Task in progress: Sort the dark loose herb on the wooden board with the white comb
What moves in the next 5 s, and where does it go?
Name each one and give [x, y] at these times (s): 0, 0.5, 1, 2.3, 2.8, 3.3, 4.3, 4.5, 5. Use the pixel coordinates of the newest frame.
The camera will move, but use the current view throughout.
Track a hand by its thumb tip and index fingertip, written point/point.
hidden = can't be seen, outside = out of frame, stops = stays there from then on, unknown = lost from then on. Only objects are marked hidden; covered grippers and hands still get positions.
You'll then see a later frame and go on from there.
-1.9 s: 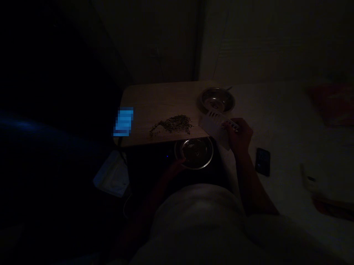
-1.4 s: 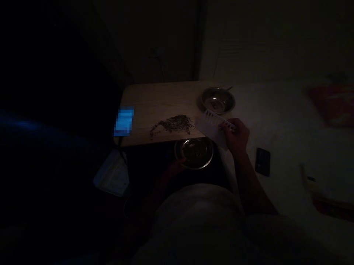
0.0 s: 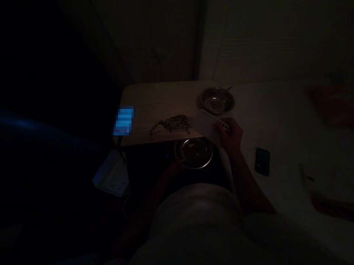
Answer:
white slotted comb: [209, 126] [211, 127] [212, 128] [211, 127] [209, 128] [210, 127] [210, 125] [213, 125] [218, 121]
right hand: [217, 124]/[219, 124] [219, 125]/[221, 126] [221, 126]/[223, 127] [220, 126]/[221, 127] [218, 126]/[220, 127] [220, 124]/[221, 125] [218, 123]/[220, 124] [222, 122]/[224, 124] [229, 120]/[230, 121]

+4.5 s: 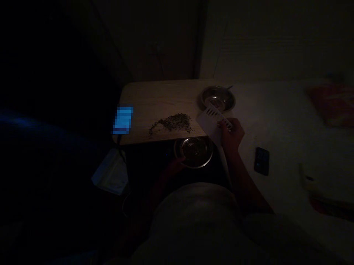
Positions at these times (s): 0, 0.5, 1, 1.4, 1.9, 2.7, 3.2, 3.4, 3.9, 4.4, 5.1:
white slotted comb: [213, 124] [218, 121] [220, 120] [212, 126] [213, 131] [210, 130] [211, 130] [212, 130] [210, 131] [209, 131] [211, 130]
right hand: [222, 121]/[224, 123] [229, 119]/[230, 120] [230, 119]/[232, 120] [219, 124]/[222, 125] [219, 127]/[221, 128] [217, 127]/[219, 127] [218, 127]/[220, 128] [218, 128]/[220, 129] [217, 127]/[219, 128] [216, 129]/[217, 129] [218, 126]/[220, 127]

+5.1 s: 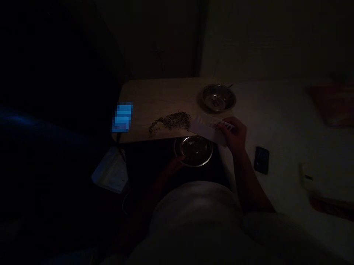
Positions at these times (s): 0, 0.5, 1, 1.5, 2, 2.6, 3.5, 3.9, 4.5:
white slotted comb: [211, 128] [206, 130] [211, 123] [214, 125] [211, 130] [214, 129] [220, 124] [221, 121] [218, 122]
right hand: [219, 125]/[221, 126] [213, 126]/[215, 127] [219, 121]/[220, 122] [221, 122]/[223, 124] [220, 127]/[222, 127] [220, 125]/[223, 127] [229, 120]/[231, 121] [237, 118]/[235, 120] [226, 124]/[226, 120]

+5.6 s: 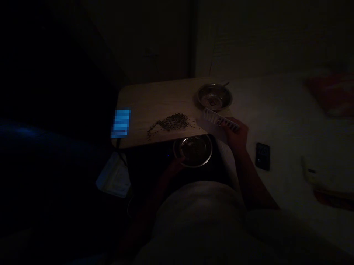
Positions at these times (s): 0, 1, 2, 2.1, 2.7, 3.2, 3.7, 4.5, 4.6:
white slotted comb: [217, 124] [210, 123] [216, 127] [216, 128] [214, 128] [214, 131] [211, 124] [216, 128] [217, 128]
right hand: [221, 123]/[221, 120] [214, 122]/[212, 119] [220, 129]/[218, 126] [221, 129]/[219, 126] [218, 130]/[215, 127] [218, 131]/[215, 129] [215, 123]/[212, 120] [222, 129]/[218, 127] [222, 129]/[219, 127]

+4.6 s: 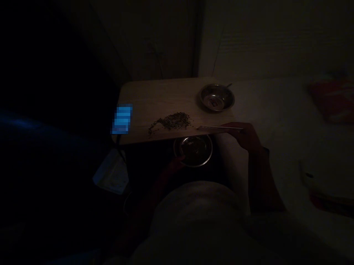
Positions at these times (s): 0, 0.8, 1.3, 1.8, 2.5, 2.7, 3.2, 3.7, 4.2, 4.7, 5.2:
white slotted comb: [220, 129] [218, 128] [212, 124] [211, 126] [213, 127] [214, 128] [216, 127] [210, 131] [210, 133] [214, 130] [215, 128]
right hand: [225, 130]/[222, 127] [222, 129]/[220, 126] [216, 124]/[212, 120] [215, 126]/[212, 123] [218, 128]/[215, 124] [220, 129]/[216, 125] [221, 129]/[218, 125] [215, 133]/[210, 130] [215, 134]/[211, 131] [217, 132]/[214, 130] [219, 129]/[216, 126]

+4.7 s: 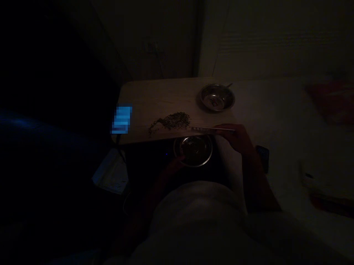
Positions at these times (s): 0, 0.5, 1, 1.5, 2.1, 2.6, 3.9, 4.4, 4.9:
right hand: [217, 132]/[213, 129] [219, 129]/[215, 126] [220, 131]/[216, 127] [218, 131]/[214, 128] [219, 132]/[215, 129] [220, 133]/[217, 130] [220, 126]/[220, 123] stops

